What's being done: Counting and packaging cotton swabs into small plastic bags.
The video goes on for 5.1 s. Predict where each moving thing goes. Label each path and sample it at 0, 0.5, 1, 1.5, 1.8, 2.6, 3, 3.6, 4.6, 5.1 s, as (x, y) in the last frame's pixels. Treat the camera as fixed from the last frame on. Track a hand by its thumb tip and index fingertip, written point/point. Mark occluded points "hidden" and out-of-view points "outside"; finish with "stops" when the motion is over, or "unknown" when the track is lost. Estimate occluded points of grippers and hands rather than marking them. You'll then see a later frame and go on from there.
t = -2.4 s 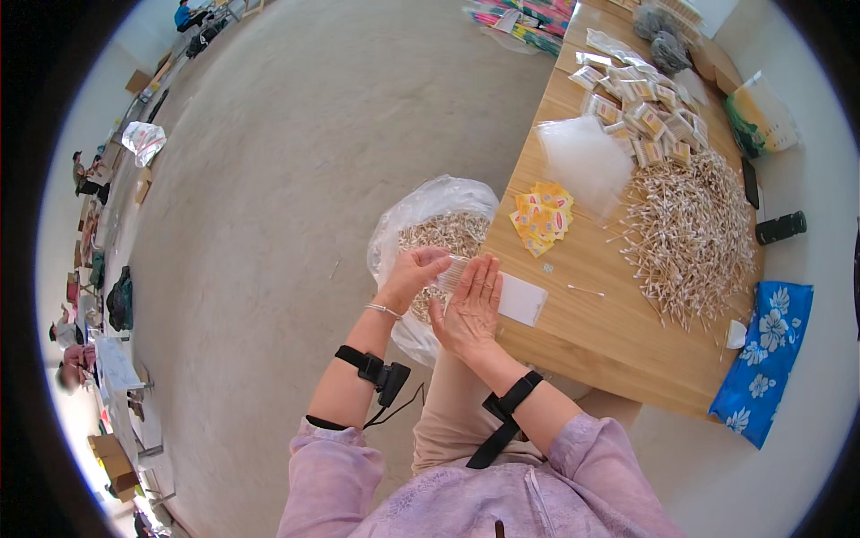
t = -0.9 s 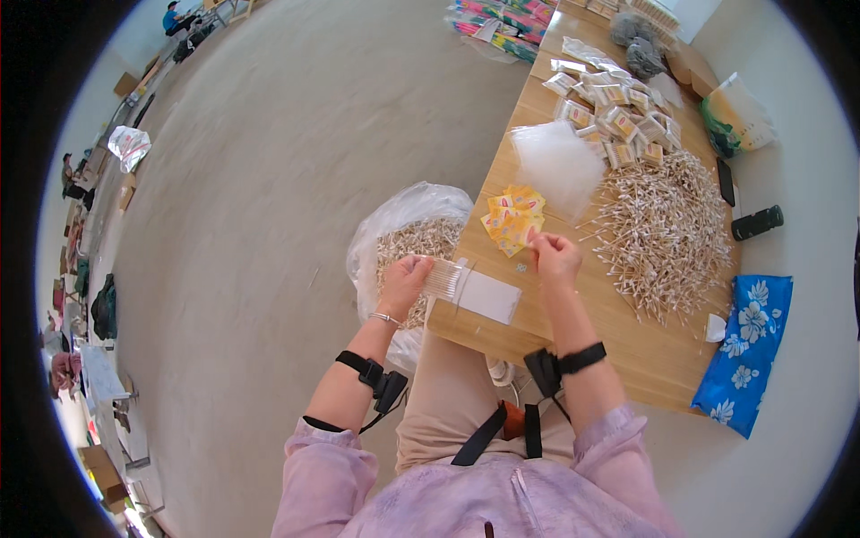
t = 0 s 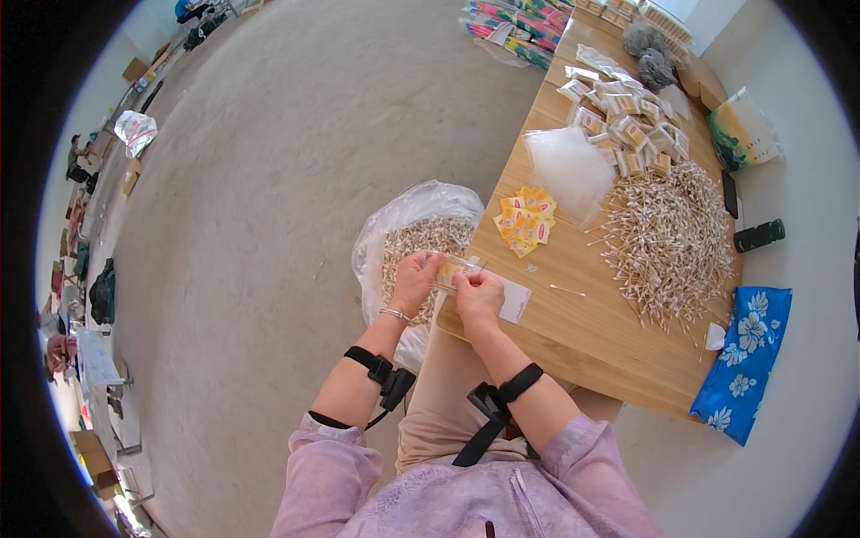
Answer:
single cotton swab: (567, 291) (560, 289) (567, 316) hidden hidden hidden hidden hidden hidden hidden
bunch of cotton swabs: hidden hidden hidden (578, 291) (588, 301) (590, 305) (587, 306) (581, 315) (580, 326) (577, 326)
left hand: (442, 254)/(445, 263) (428, 248)/(427, 249) (558, 317)/(561, 311) (565, 319)/(566, 316) (569, 320)/(568, 317) (571, 323)/(571, 319) (573, 321)/(572, 318) (573, 322)/(578, 312) (573, 325)/(575, 319) unknown
right hand: (457, 272)/(462, 282) (565, 291)/(570, 285) (588, 315)/(593, 311) (587, 306)/(597, 290) (626, 286)/(631, 266) (619, 285)/(617, 275) (603, 312)/(605, 306) (598, 331)/(601, 329) (598, 308)/(603, 307) (626, 307)/(628, 305)

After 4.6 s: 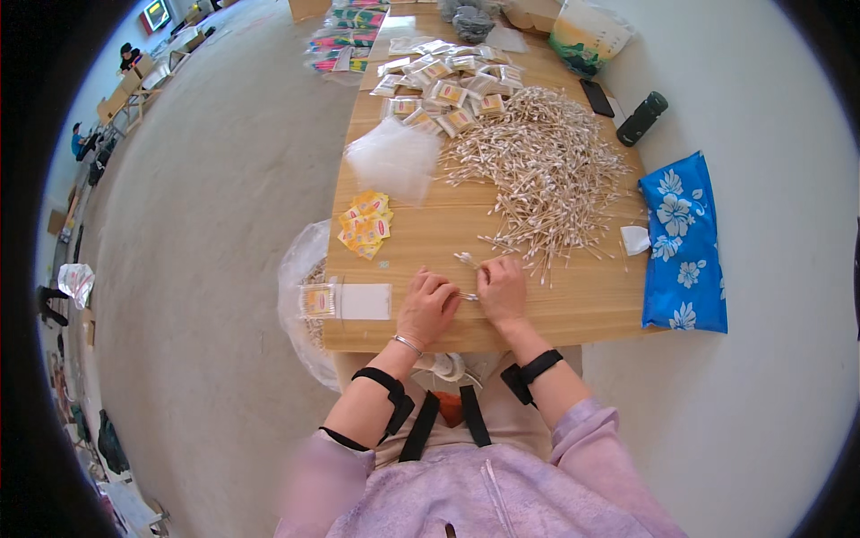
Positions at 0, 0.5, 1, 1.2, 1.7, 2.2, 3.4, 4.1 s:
right hand: (480, 270)/(486, 267) (510, 256)/(512, 253) (508, 260)/(505, 248) (484, 267)/(479, 258) (502, 255)/(498, 248) (457, 283)/(454, 277) (489, 280)/(489, 277) (508, 282)/(510, 278)

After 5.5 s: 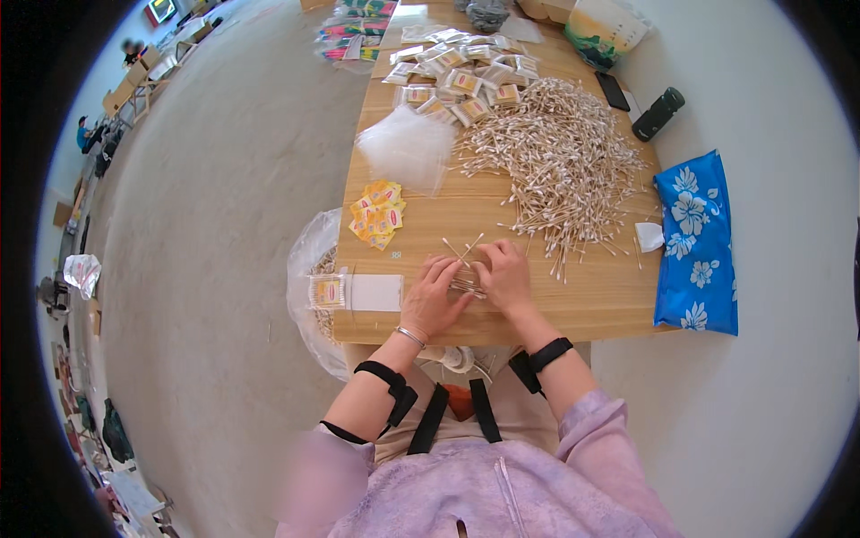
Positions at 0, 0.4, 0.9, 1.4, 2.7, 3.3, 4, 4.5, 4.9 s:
left hand: (468, 294)/(459, 262) (466, 293)/(458, 272) (463, 289)/(453, 262) (457, 287)/(459, 267) (418, 265)/(416, 243) (422, 262)/(424, 243) stops
right hand: (483, 263)/(481, 257) (489, 250)/(495, 246) (476, 250)/(477, 247) (482, 275)/(472, 260) (465, 300)/(480, 254) (483, 268)/(495, 241) (444, 312)/(462, 262) (474, 267)/(485, 240) (456, 300)/(479, 257)

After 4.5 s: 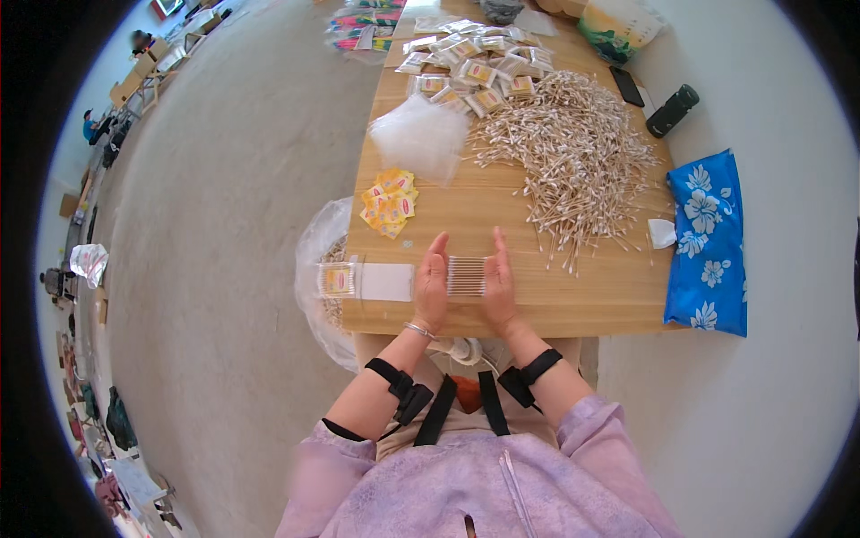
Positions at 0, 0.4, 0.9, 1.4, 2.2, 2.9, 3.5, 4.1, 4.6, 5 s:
single cotton swab: hidden hidden hidden hidden hidden hidden hidden (459, 258) (457, 258) (460, 240)
left hand: (432, 252)/(440, 235) (429, 253)/(439, 236) (438, 268)/(438, 247) (468, 337)/(457, 292) (472, 331)/(457, 283) (474, 318)/(455, 276) (475, 312)/(452, 267) (470, 304)/(450, 263) (451, 265)/(445, 251) (443, 261)/(439, 243)
right hand: (484, 259)/(495, 232) (464, 292)/(488, 249) unknown

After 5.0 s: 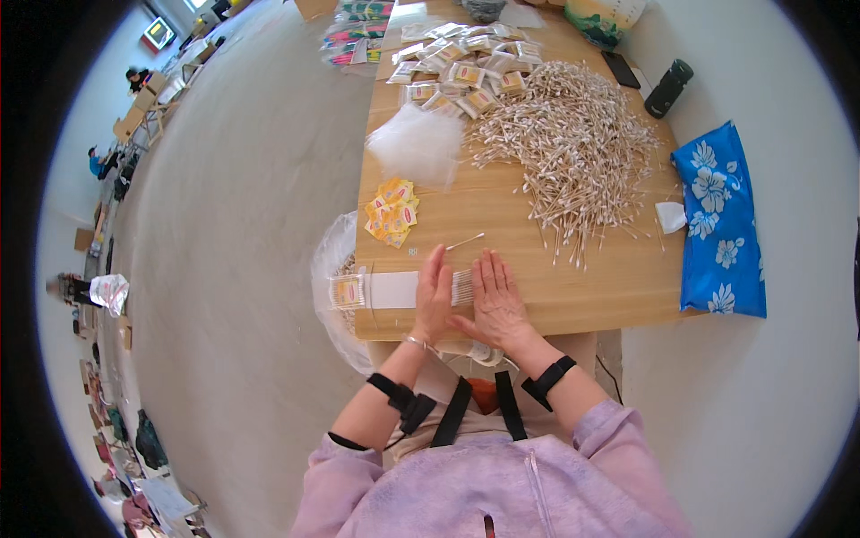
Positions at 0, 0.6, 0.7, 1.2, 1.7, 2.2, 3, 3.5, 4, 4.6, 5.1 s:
small clear plastic bag of swabs: (349, 291) (349, 291) (349, 291) (349, 291) (349, 291) (372, 289) (357, 289) (357, 289) (355, 289) (338, 292) (343, 292)
yellow paper label: (348, 291) (348, 291) (348, 291) (348, 291) (348, 291) (366, 290) (356, 289) (354, 289) (350, 291) (335, 292) (339, 293)
bunch of cotton swabs: (465, 286) (454, 292) (443, 288) (405, 288) (404, 289) (387, 289) (376, 290) (375, 289) (376, 287) (355, 291) (360, 290)
left hand: (451, 264)/(447, 247) (428, 269)/(442, 253) (417, 266)/(433, 251) (369, 265)/(390, 250) (381, 274)/(380, 254) (353, 276)/(353, 264) (341, 275)/(351, 262) stops
right hand: (453, 318)/(482, 259) (443, 322)/(466, 274) (433, 319)/(455, 271) (399, 315)/(419, 266) (401, 320)/(420, 268) (384, 320)/(400, 268) (369, 320)/(385, 271) (378, 308)/(387, 267) (379, 301)/(389, 261) (355, 284)/(371, 251) (362, 283)/(377, 251)

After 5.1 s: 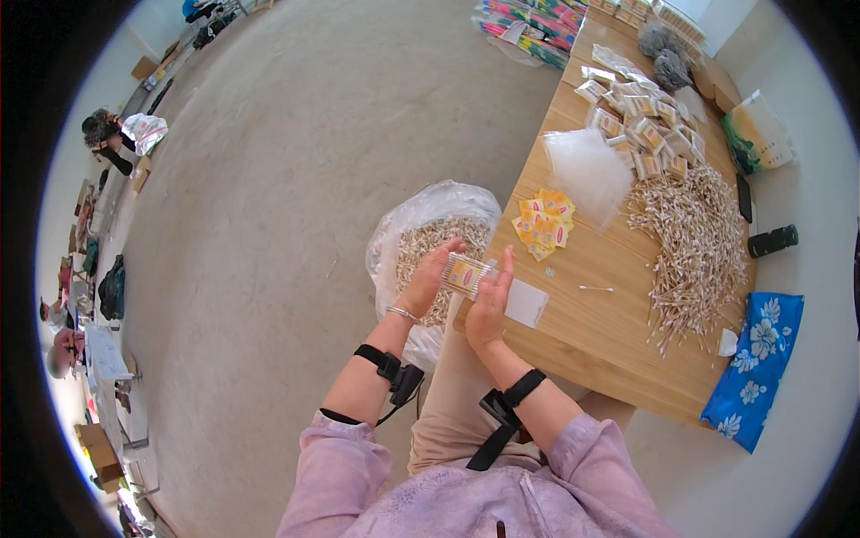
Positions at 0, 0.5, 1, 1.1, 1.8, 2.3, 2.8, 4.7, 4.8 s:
single cotton swab: (597, 289) (597, 289) (579, 299) (584, 312) (598, 330) (600, 331) hidden hidden hidden
bunch of cotton swabs: hidden hidden hidden hidden (618, 289) (619, 309) (603, 307) stops
left hand: (446, 247)/(460, 239) (456, 252)/(466, 251) (552, 304)/(561, 284) (567, 317)/(575, 304) (589, 332)/(589, 326) (595, 332)/(594, 327) (591, 329)/(597, 317) (584, 317)/(588, 281) (582, 316)/(587, 281)
right hand: (486, 276)/(509, 249) (477, 274)/(497, 244) (578, 307)/(578, 302) (587, 314)/(590, 307) (613, 294)/(622, 272) (649, 285)/(656, 263) (597, 311)/(598, 289) (617, 306)/(615, 298) (622, 308)/(622, 299)

